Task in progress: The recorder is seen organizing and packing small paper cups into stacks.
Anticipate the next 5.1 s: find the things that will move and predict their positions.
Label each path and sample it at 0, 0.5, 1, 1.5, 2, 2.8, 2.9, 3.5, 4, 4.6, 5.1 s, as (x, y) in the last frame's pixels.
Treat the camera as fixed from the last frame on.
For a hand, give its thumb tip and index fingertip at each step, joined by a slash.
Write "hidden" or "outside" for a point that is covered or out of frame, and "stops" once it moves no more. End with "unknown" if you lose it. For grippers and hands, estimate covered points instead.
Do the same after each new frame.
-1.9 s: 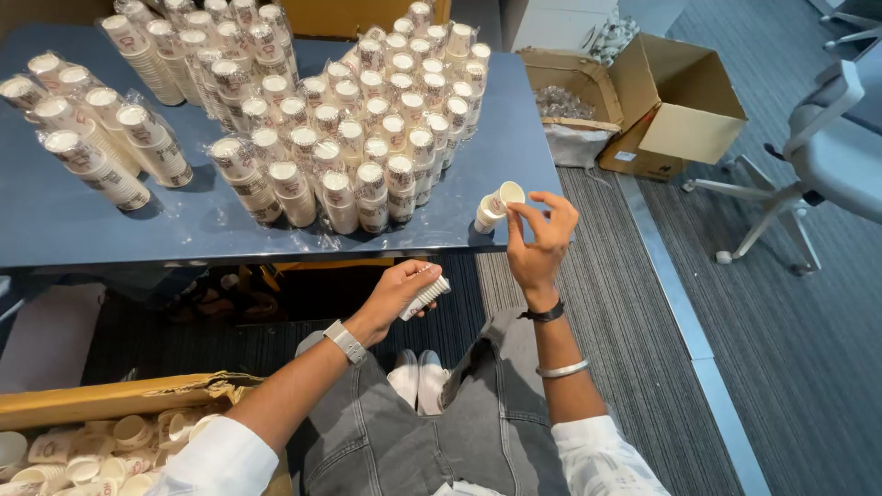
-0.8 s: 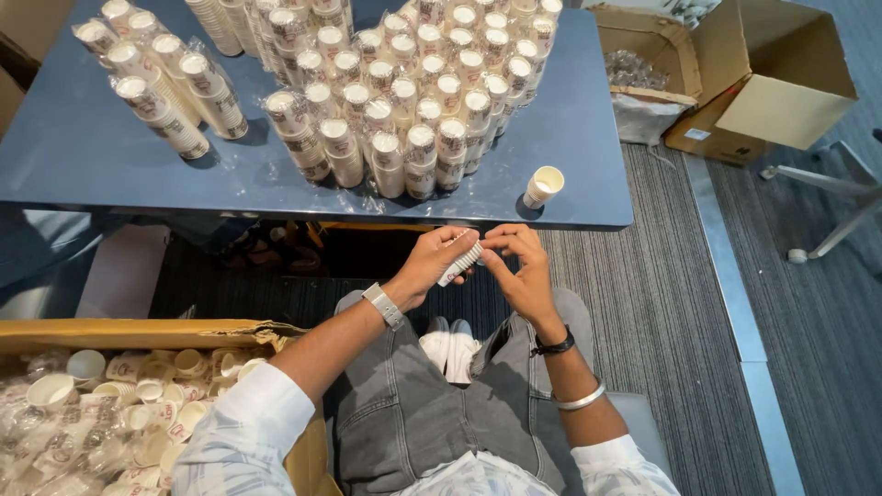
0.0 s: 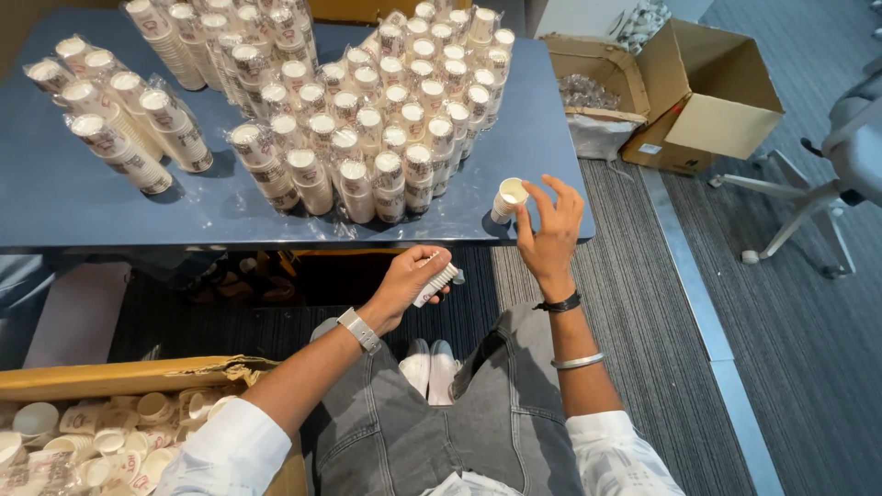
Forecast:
short stack of paper cups: (434, 284) (433, 281) (437, 264) stops
white paper cup: hidden hidden hidden (489, 213) (518, 186) (509, 191) (509, 191) (509, 191) hidden hidden hidden
white paper cup: hidden hidden hidden hidden hidden hidden hidden (494, 216) (510, 191) (509, 192) hidden
right hand: (518, 206)/(526, 183) (477, 242)/(485, 219) (454, 267)/(454, 260) (506, 224)/(507, 215) (521, 201)/(524, 191) (453, 276)/(455, 261) (460, 269)/(457, 261) (508, 230)/(509, 223) (516, 204)/(521, 183) (451, 270)/(449, 254) (524, 203)/(528, 195)

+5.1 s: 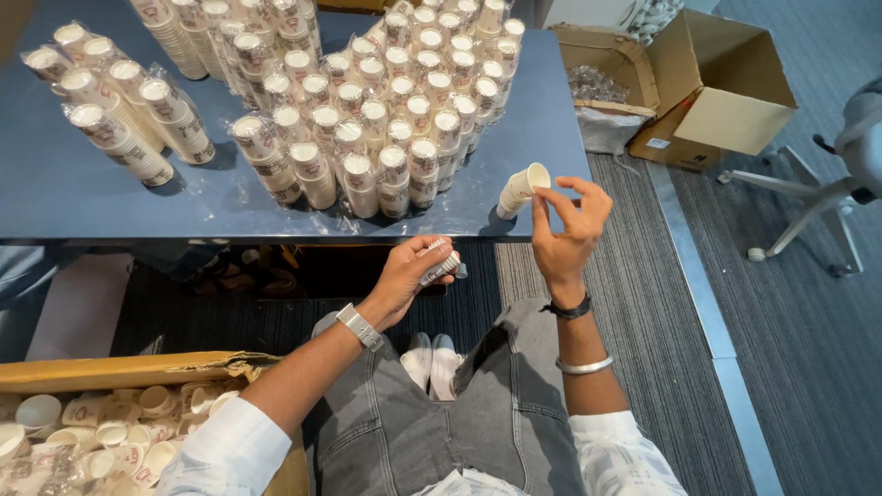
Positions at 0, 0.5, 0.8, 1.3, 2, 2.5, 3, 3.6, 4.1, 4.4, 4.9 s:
right hand: (533, 198)/(538, 190) (502, 211)/(518, 173) (480, 241)/(483, 223) (462, 262)/(463, 253) (526, 196)/(536, 173) (490, 238)/(493, 231) (467, 259)/(462, 255) (540, 193)/(543, 183) (508, 211)/(529, 174) (462, 264)/(455, 263) (532, 213)/(531, 210)

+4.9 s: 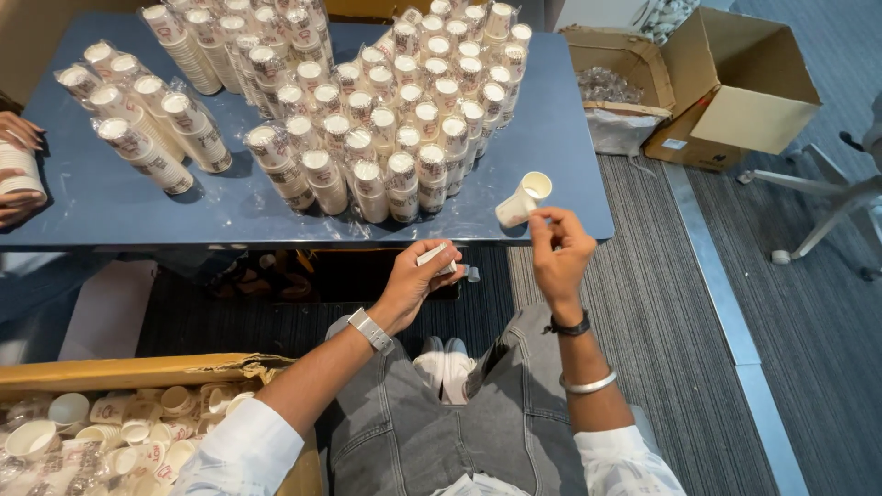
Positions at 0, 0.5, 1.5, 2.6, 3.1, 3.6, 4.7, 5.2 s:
white paper cup: (515, 209) (536, 179) hidden hidden hidden hidden hidden hidden
white paper cup: hidden hidden hidden hidden (447, 260) (502, 215) (527, 186) hidden
left hand: (449, 250)/(452, 245) (450, 250)/(455, 250) (454, 251)/(464, 249) (454, 254)/(456, 246) (449, 246)/(459, 252) (446, 244)/(454, 250) (441, 248)/(448, 247) (139, 442)/(136, 423)
right hand: (536, 216)/(535, 213) (524, 201)/(544, 162) (521, 209)/(540, 171) (552, 187)/(553, 176) (512, 226)/(521, 197) (511, 230)/(513, 225) (510, 222)/(533, 186) (423, 339)/(423, 324)

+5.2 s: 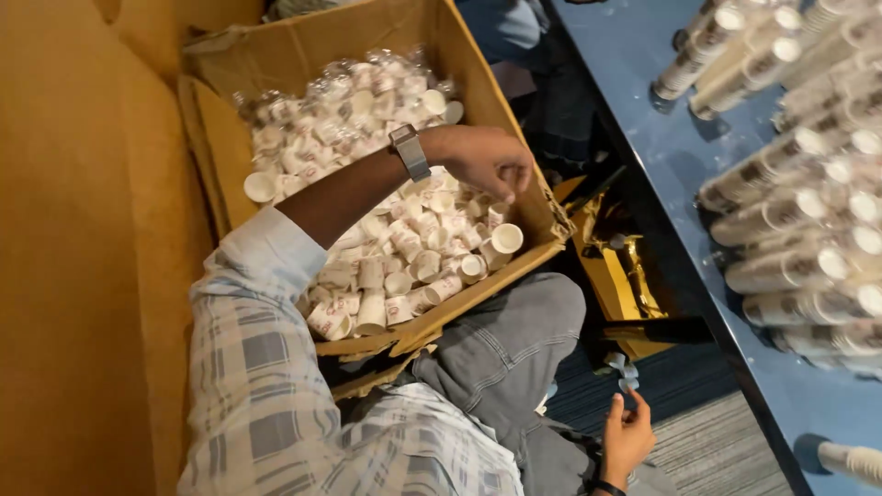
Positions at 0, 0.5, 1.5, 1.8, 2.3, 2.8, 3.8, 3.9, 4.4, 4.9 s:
tall stack of paper cups: hidden hidden (421, 188) (449, 180) (463, 183) (508, 190) (742, 373) (721, 399) (688, 396) (719, 429)
small stack of paper cups: hidden hidden hidden (402, 195) (416, 190) (449, 191) (676, 348) (665, 358) (687, 328) (754, 383)
white paper cup: hidden hidden hidden hidden hidden hidden (749, 428) (720, 425) hidden hidden
left hand: (509, 200)/(516, 189) (415, 203)/(436, 178) (421, 172)/(425, 171) (441, 177)/(451, 181) (450, 177)/(457, 177) (492, 177)/(498, 182) (750, 367)/(766, 347) (734, 385)/(755, 372) (716, 257)/(726, 296) (762, 404)/(754, 383)
right hand: (617, 392)/(630, 387) (582, 385)/(589, 381) (582, 389)/(588, 385) (589, 391)/(595, 387) (603, 363)/(606, 356) (589, 343)/(602, 327) (745, 426)/(778, 419) (718, 410)/(739, 396) (707, 410)/(712, 386) (749, 456)/(747, 424)

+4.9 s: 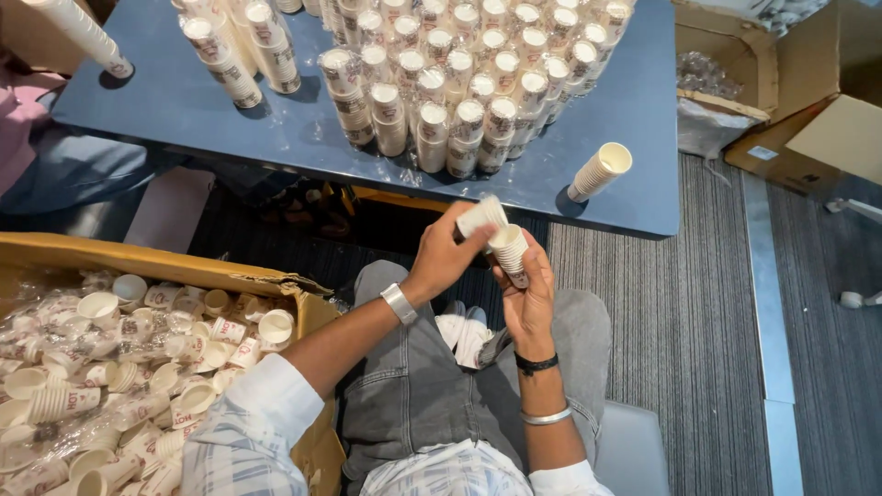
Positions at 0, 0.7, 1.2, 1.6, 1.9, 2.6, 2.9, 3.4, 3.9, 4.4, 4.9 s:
tall stack of paper cups: (511, 255) (508, 252) (491, 243) (500, 250) (507, 269) (509, 285) (509, 283) (506, 273) (500, 273) (502, 275) (500, 267)
white paper cup: hidden hidden hidden hidden hidden (652, 141) (634, 158) (634, 158) hidden hidden hidden
left hand: (492, 226)/(485, 214) (507, 256)/(501, 194) (504, 244)/(498, 216) (508, 236)/(519, 235) (522, 251)/(527, 264) (529, 267)/(531, 283) (529, 265)/(532, 282) (521, 250)/(525, 270) (516, 245)/(521, 267) (521, 246)/(524, 271) (511, 234)/(520, 259)
right hand: (534, 252)/(520, 231) (534, 257)/(519, 236) (510, 265)/(513, 236) (549, 260)/(570, 232) (541, 266)/(537, 259) (656, 154)/(660, 146) (612, 171)/(647, 128) (554, 246)/(558, 224) (631, 178)/(636, 175) (626, 162)/(649, 138) (563, 219)/(570, 198)

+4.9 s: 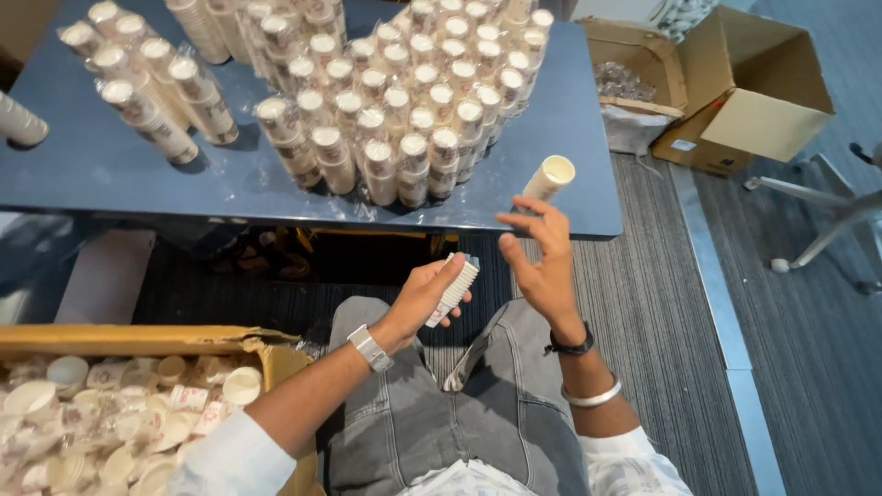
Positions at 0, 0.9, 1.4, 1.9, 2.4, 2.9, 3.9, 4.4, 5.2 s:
white paper cup: hidden (576, 146) (559, 166) (559, 166) (559, 166) hidden hidden hidden hidden
white paper cup: hidden hidden hidden hidden (537, 199) (559, 161) (552, 165) hidden hidden
white paper cup: hidden hidden hidden hidden hidden hidden hidden (580, 138) (564, 163)
right hand: (503, 236)/(507, 215) (580, 160)/(586, 154) (526, 190)/(552, 145) (480, 275)/(476, 266) (547, 212)/(549, 208) (562, 173)/(572, 153) (483, 274)/(483, 268) (588, 150)/(594, 146) (546, 197)/(597, 153)

